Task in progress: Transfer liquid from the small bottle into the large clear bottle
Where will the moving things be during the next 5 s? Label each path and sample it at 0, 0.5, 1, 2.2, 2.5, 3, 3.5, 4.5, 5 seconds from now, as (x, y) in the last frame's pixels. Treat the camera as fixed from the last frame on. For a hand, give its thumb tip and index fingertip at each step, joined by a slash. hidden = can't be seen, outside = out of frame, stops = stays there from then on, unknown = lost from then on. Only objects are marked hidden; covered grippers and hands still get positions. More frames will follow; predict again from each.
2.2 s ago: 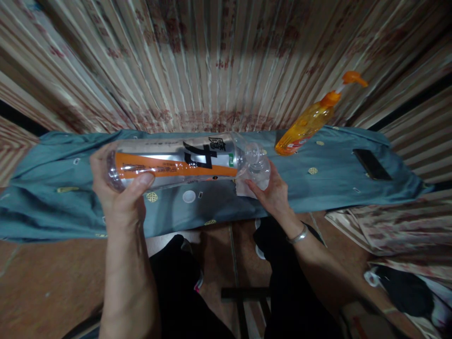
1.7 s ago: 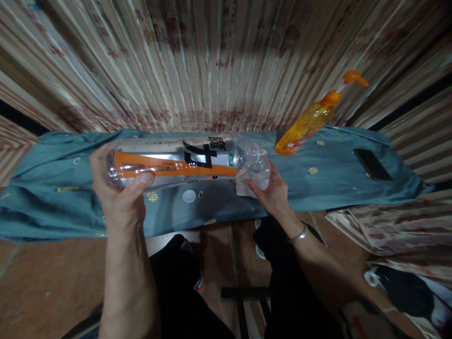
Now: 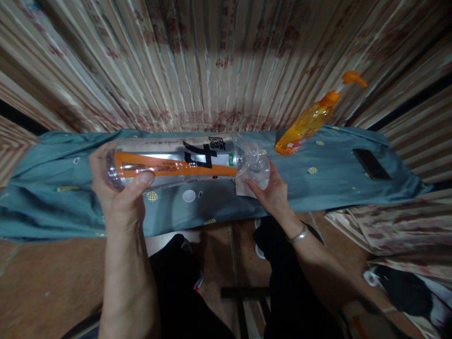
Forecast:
large clear bottle with orange label: (179, 160) (180, 161) (180, 161) (179, 161) (175, 162) (175, 165) (174, 168) (177, 170) (181, 168)
left hand: (152, 177)/(119, 146) (154, 178)/(120, 146) (153, 177)/(120, 146) (152, 174)/(118, 147) (150, 178)/(113, 149) (145, 180)/(115, 151) (136, 180)/(108, 156) (143, 185)/(110, 163) (146, 184)/(116, 162)

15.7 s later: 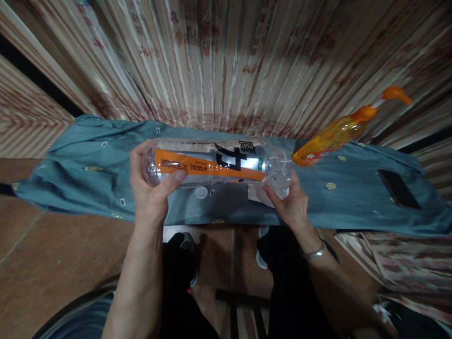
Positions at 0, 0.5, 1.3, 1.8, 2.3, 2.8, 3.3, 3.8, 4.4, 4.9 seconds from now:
left hand: (188, 176)/(157, 145) (187, 177)/(158, 145) (188, 175)/(161, 138) (188, 174)/(162, 139) (184, 172)/(162, 139) (182, 170)/(165, 140) (183, 167)/(166, 138) (187, 170)/(168, 139) (181, 166)/(164, 139) (184, 169)/(163, 138)

